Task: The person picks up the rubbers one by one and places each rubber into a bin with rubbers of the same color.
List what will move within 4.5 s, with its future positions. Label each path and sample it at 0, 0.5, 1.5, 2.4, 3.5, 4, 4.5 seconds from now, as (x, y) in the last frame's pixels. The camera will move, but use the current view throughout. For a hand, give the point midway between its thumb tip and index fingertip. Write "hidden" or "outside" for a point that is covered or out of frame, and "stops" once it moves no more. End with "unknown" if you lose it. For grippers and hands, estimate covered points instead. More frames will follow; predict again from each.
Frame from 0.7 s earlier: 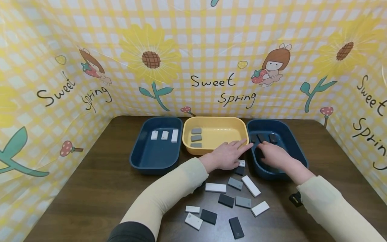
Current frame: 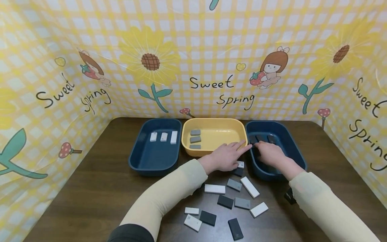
black eraser: (238, 172) (238, 172) hidden (234, 175) (267, 150) (269, 152) (266, 153)
right hand: (248, 151) (255, 147) (226, 170) (225, 169) (256, 151) (260, 151) (257, 153)

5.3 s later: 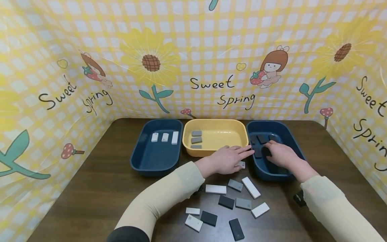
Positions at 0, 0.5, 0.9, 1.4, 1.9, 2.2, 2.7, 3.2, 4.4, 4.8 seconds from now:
long white eraser: (216, 190) (216, 190) (216, 190) (220, 188) (221, 188) (220, 186) (211, 182) (199, 169) (152, 148) (150, 151)
left hand: (241, 159) (225, 156) (212, 170) (213, 184) (214, 185) (213, 182) (204, 180) (194, 168) (148, 148) (146, 150)
right hand: (257, 152) (258, 150) (257, 150) (249, 158) (249, 169) (249, 169) (249, 169) (238, 156) (173, 170) (174, 169)

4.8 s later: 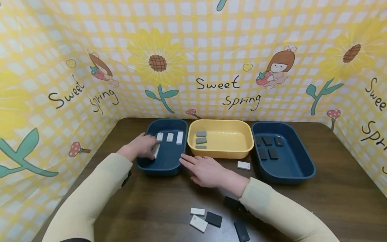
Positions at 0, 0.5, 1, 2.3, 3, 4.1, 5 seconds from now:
small narrow white eraser: (198, 211) (198, 211) (198, 211) (198, 211) (202, 212) (181, 190) (165, 152)
left hand: (151, 149) (153, 148) (153, 144) (195, 203) (199, 209) (177, 190) (162, 152)
right hand: (179, 169) (179, 169) (179, 168) (227, 178) (237, 179) (219, 170) (187, 168)

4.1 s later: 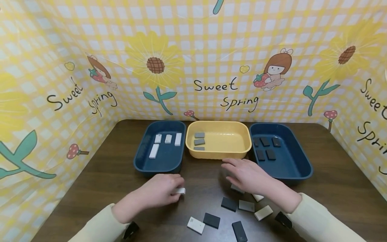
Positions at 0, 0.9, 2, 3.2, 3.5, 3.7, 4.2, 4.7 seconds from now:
small narrow white eraser: (179, 191) (163, 153) (166, 149) (164, 151) stops
left hand: (175, 191) (161, 154) (162, 148) (160, 147) (157, 147) (157, 149) (167, 169) (194, 215)
right hand: (217, 171) (185, 169) (178, 172) (177, 171) (177, 172) (178, 171) (193, 168) (216, 174)

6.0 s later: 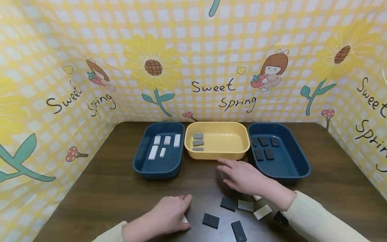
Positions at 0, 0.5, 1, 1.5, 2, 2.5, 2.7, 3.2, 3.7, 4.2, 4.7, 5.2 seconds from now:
wide white eraser: (184, 218) (167, 197) (160, 172) (163, 149) hidden hidden hidden (174, 153) stops
left hand: (184, 215) (166, 197) (159, 173) (161, 151) (171, 151) (172, 153) (172, 153) (165, 148) (141, 140) (136, 145) stops
right hand: (213, 174) (194, 174) (179, 173) (176, 172) (177, 172) (177, 172) (177, 172) (179, 169) (201, 164) (222, 169) (229, 166) (228, 167)

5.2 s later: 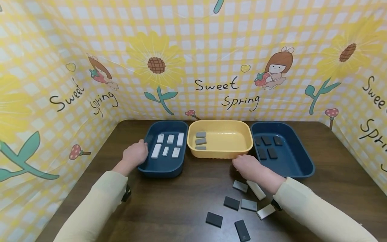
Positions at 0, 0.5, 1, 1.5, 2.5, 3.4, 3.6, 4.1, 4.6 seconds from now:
small white eraser: hidden (226, 167) (199, 156) (166, 154) (160, 163) (153, 166) stops
right hand: (231, 167) (218, 168) (190, 157) (157, 153) (153, 162) (149, 163) (149, 163) (169, 143) (209, 153)

